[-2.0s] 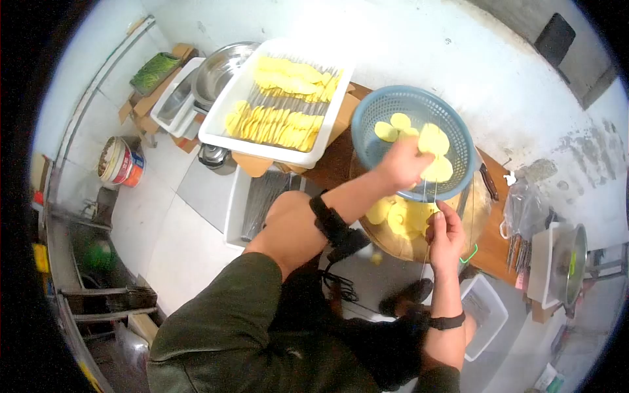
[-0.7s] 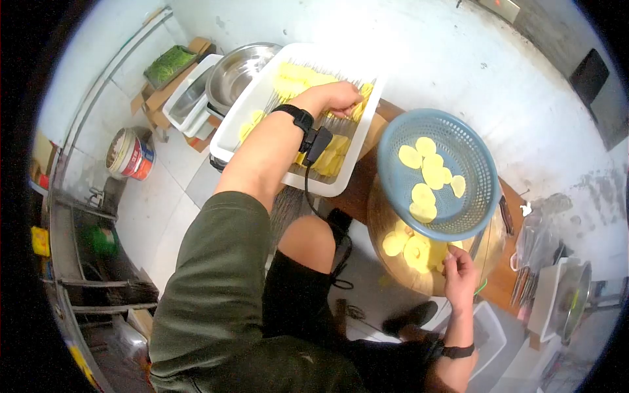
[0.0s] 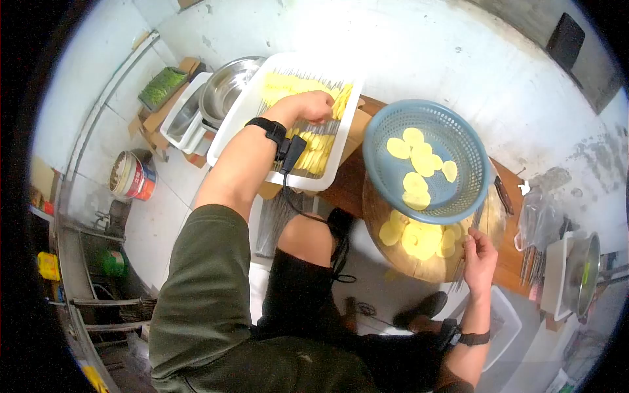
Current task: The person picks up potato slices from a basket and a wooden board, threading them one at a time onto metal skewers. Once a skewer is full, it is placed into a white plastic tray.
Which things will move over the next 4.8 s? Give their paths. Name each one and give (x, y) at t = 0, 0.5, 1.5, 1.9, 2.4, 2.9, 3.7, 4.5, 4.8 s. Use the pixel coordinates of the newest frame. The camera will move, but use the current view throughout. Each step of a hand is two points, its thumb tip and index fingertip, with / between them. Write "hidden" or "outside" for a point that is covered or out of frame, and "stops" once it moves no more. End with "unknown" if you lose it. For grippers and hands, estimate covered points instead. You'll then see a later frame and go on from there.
left hand: (328, 113)/(328, 113) (327, 106)/(320, 115) (327, 105)/(317, 116) (328, 107)/(319, 102) (318, 112)/(309, 118) (324, 112)/(328, 101) (433, 137)/(427, 135) (420, 157)/(413, 143) (417, 161)/(413, 162)
right hand: (468, 237)/(468, 231) (472, 240)/(473, 235) (466, 239)/(468, 233) (464, 239)/(466, 233) (463, 239)/(465, 232) (462, 239)/(465, 232) (479, 245)/(488, 247) (480, 242)/(480, 245) (479, 241)/(479, 242)

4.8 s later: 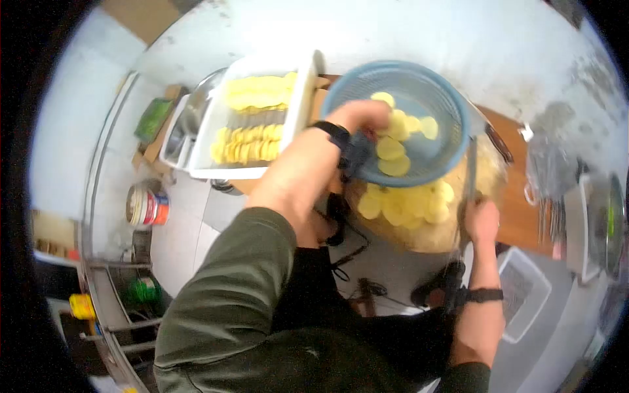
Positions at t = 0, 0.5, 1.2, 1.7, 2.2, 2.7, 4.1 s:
pair of thin metal skewers: hidden hidden hidden (484, 190) (462, 186) (479, 180) (487, 184)
round yellow potato slice: hidden (369, 126) (360, 89) (384, 106) (394, 110) (370, 150) (377, 133)
left hand: (385, 125)/(383, 127) (375, 117)/(380, 119) (360, 85)/(364, 85) (383, 105)/(384, 105) (394, 110)/(396, 110) (373, 138)/(378, 120) (383, 124)/(385, 117)
right hand: (474, 199)/(476, 201) (472, 198)/(477, 202) (481, 195)/(476, 200) (484, 205)/(481, 208) (463, 202)/(462, 203) (480, 195)/(478, 196) (489, 201)/(486, 201)

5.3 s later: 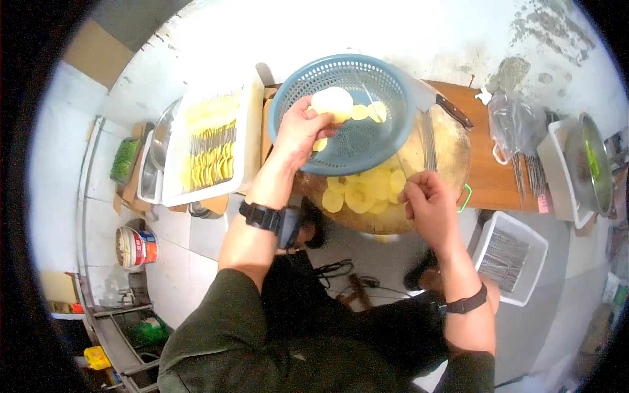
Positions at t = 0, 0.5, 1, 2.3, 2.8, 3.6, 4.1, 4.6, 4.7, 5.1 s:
pair of thin metal skewers: (397, 157) (371, 162) (391, 154) (384, 159) (384, 160) (382, 163) stops
round yellow potato slice: (332, 103) (333, 99) (334, 101) (318, 97) (313, 91) (310, 91) (308, 91) (313, 92) (321, 96) (327, 96)
left hand: (331, 111)/(331, 99) (327, 99)/(334, 89) (327, 98)/(332, 94) (315, 90)/(318, 86) (314, 90)/(316, 85) (313, 90)/(319, 84) (314, 90)/(319, 85) (317, 91)/(322, 84) (323, 95)/(327, 88) (328, 92)/(329, 85)
right hand: (409, 183)/(407, 184) (385, 188)/(385, 187) (397, 176)/(397, 177) (394, 187)/(391, 184) (394, 189)/(393, 185) (393, 190)/(391, 187) (391, 192)/(389, 189) (388, 192)/(386, 190) stops

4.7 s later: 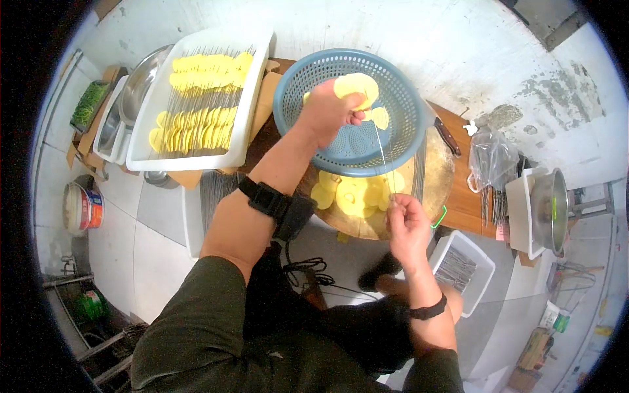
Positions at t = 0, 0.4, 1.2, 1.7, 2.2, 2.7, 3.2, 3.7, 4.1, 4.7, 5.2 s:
pair of thin metal skewers: (389, 177) (390, 177) (405, 176) (444, 178) (430, 179) (398, 182) (392, 182) (395, 184) (423, 174) (437, 177) (439, 175)
round yellow potato slice: (357, 91) (363, 94) (393, 141) (443, 135) (422, 140) (379, 153) (372, 157) (375, 158) (412, 137) (430, 138) (431, 137)
round yellow potato slice: hidden hidden hidden hidden (357, 99) (351, 89) (347, 88) (348, 88) (324, 104) (346, 143) (346, 143)
left hand: (361, 92)/(364, 86) (368, 91)/(367, 84) (388, 135)/(387, 128) (340, 111)/(343, 92) (360, 95)/(355, 95) (355, 89)/(359, 88) (351, 87)/(354, 86) (352, 88)/(356, 86) (324, 95)/(324, 93) (307, 134)/(316, 112) (334, 96)/(331, 96)
right hand: (392, 202)/(389, 199) (392, 200)/(390, 196) (406, 192)/(401, 190) (444, 191)/(439, 186) (431, 196)/(426, 192) (399, 204)/(395, 201) (395, 208)/(392, 204) (400, 209)/(395, 204) (426, 191)/(422, 189) (440, 195)/(435, 192) (441, 195)/(436, 191)

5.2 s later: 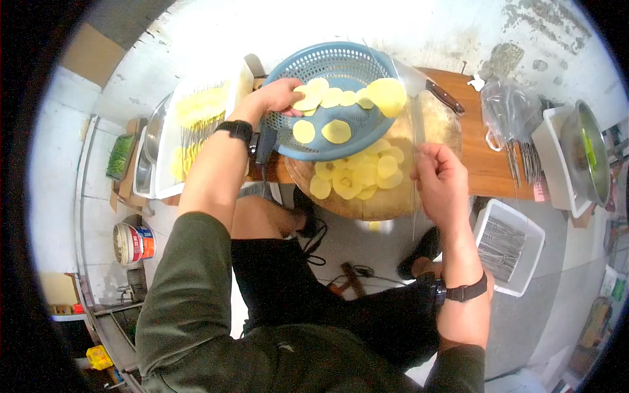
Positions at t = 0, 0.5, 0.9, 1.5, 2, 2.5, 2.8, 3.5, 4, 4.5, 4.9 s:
pair of thin metal skewers: (412, 134) (375, 148) (375, 152) (367, 153) (363, 157) (363, 156) (364, 157) (360, 155) (359, 156) (357, 154) (358, 147)
round yellow potato slice: (387, 96) (346, 124) (351, 129) (344, 132) (343, 134) (342, 132) (343, 133) (339, 129) (338, 130) (334, 128) (333, 117)
oval yellow potato slice: (307, 97) (294, 88) (297, 76) (294, 77) (296, 79) (293, 78) (291, 78) (303, 82) (306, 83) (304, 81) (316, 85)
left hand: (305, 92)/(305, 93) (293, 84)/(299, 79) (299, 78)/(303, 73) (296, 77)/(302, 75) (296, 80)/(300, 74) (293, 76)/(300, 74) (291, 75)/(299, 75) (305, 81)/(309, 74) (306, 80)/(308, 74) (307, 80)/(307, 75) (317, 84)/(319, 76)
right hand: (420, 154)/(416, 152) (385, 170)/(380, 168) (383, 174)/(380, 172) (376, 176)/(373, 174) (370, 181)/(367, 178) (370, 179)/(367, 174) (371, 179)/(369, 174) (367, 176)/(364, 174) (364, 177)/(362, 176) (363, 174)/(360, 174) (362, 165)/(359, 165)

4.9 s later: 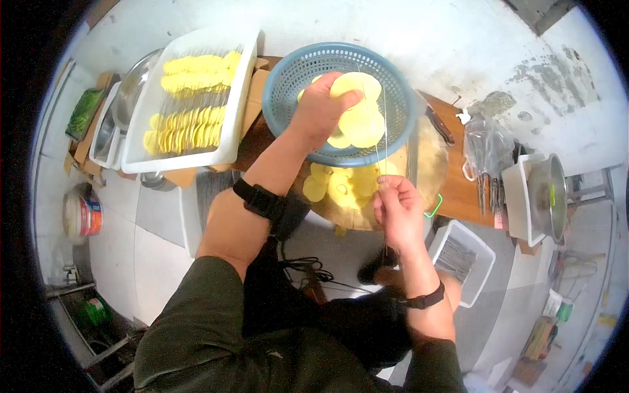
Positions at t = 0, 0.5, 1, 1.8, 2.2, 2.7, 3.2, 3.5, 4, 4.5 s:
pair of thin metal skewers: (381, 163) (380, 161) (380, 162) (376, 158) (365, 153) stops
round yellow potato slice: (363, 127) (364, 127) (365, 132) (365, 116) (352, 99) (348, 95) (351, 95) (354, 95) (356, 104) (357, 106)
oval yellow potato slice: (356, 90) (355, 93) (358, 97) (355, 85) (339, 69) (334, 66) (336, 64) (341, 64) (344, 73) (344, 75)
left hand: (360, 90)/(360, 82) (364, 98)/(366, 90) (368, 104)/(366, 98) (356, 100)/(362, 97) (345, 82)/(353, 76) (343, 79)/(348, 70) (346, 80)/(348, 73) (351, 82)/(351, 73) (351, 88)/(351, 79) (352, 90)/(356, 82)
right hand: (383, 181)/(378, 180) (383, 177)/(377, 178) (382, 174)/(376, 174) (389, 177)/(385, 174) (383, 190)/(383, 180) (377, 195)/(377, 185) (377, 195)/(376, 187) (375, 196)/(374, 188) (373, 193)/(372, 185) (374, 190)/(373, 180)

